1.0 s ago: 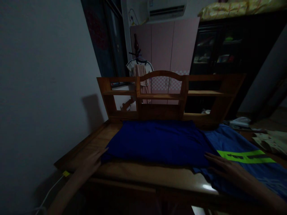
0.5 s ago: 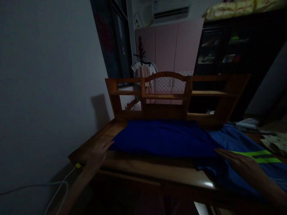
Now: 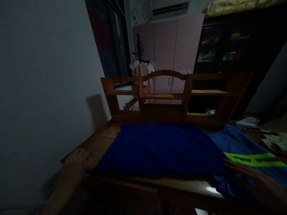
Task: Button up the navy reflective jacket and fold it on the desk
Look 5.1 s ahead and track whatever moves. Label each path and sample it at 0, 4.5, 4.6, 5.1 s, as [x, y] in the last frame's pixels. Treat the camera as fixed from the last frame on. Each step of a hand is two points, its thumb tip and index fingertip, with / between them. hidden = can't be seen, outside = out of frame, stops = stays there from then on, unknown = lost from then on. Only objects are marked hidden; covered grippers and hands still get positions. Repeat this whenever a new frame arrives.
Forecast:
navy reflective jacket: [161, 149] [126, 162] [123, 161] [134, 165]
left hand: [89, 158]/[94, 152] [144, 178]/[152, 163] [138, 156]/[143, 146] [127, 142]/[128, 136]
right hand: [239, 176]/[227, 163] [142, 144]/[142, 137] [138, 156]/[139, 144] [126, 209]/[121, 188]

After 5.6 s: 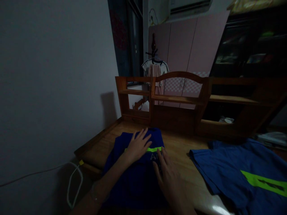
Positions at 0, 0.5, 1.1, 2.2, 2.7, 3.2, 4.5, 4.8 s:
navy reflective jacket: [137, 167] [138, 166] [139, 166] [142, 167] [142, 166] [143, 169] [135, 171] [138, 167]
left hand: [149, 143]/[150, 135] [157, 135]/[155, 134] [157, 131]/[155, 129] [160, 131]/[159, 127] [155, 122]/[154, 119] [159, 123]/[156, 122] [152, 128]/[156, 122] [152, 129]/[157, 125]
right hand: [156, 166]/[157, 153] [153, 173]/[163, 159] [153, 175]/[163, 161] [171, 178]/[171, 180] [176, 192]/[171, 189] [175, 192]/[174, 192] [166, 134]/[163, 129] [156, 129]/[154, 126]

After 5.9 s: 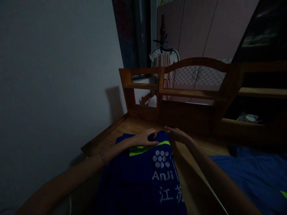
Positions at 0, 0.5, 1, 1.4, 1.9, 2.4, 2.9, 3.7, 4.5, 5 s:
navy reflective jacket: [143, 176] [140, 179] [155, 90] [162, 161] [163, 163] [165, 163] [167, 164] [169, 169] [168, 173] [173, 178]
left hand: [158, 144]/[155, 139] [139, 154]/[149, 143] [139, 91]/[144, 86] [156, 182]/[163, 167] [208, 186]/[202, 170] [211, 173]/[205, 167] [181, 176]/[185, 164] [203, 184]/[205, 180] [194, 174]/[192, 182] [181, 176]/[177, 171]
right hand: [165, 127]/[165, 134] [163, 136]/[163, 137] [183, 77]/[188, 76] [200, 174]/[198, 165] [222, 183]/[214, 177] [232, 197]/[222, 183] [234, 189]/[230, 189] [248, 196]/[234, 185] [211, 185]/[203, 188] [205, 194]/[199, 175]

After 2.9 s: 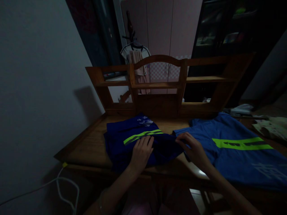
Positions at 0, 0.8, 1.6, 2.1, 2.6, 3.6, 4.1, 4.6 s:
navy reflective jacket: [140, 142] [139, 142] [141, 147] [142, 147] [137, 154] [135, 158] stops
left hand: [153, 148]/[154, 138] [161, 143]/[163, 141] [158, 141]/[159, 148] [147, 143]/[146, 142] [124, 172]/[126, 169] [104, 154]/[96, 148] [98, 172]/[95, 170] [107, 173]/[105, 168]
right hand: [179, 141]/[178, 142] [182, 139]/[178, 138] [169, 144]/[166, 149] [163, 149]/[160, 140] [162, 170]/[160, 170] [152, 143]/[146, 138] unknown

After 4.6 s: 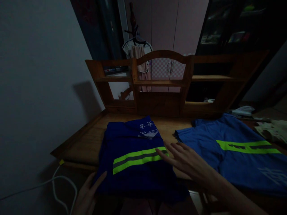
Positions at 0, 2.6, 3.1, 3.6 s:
navy reflective jacket: [137, 158] [160, 152] outside [235, 147]
left hand: [106, 173]/[104, 168] [165, 108]/[164, 105] [252, 88]/[244, 81] [214, 128]/[205, 122]

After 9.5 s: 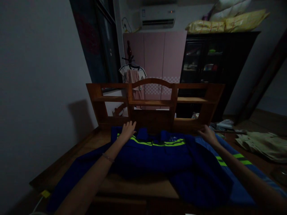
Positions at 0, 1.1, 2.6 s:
left hand: [137, 129]/[136, 123] [155, 153]/[152, 152] [155, 151]/[152, 151]
right hand: [198, 128]/[198, 127] [163, 138]/[162, 144] [159, 145]/[160, 148]

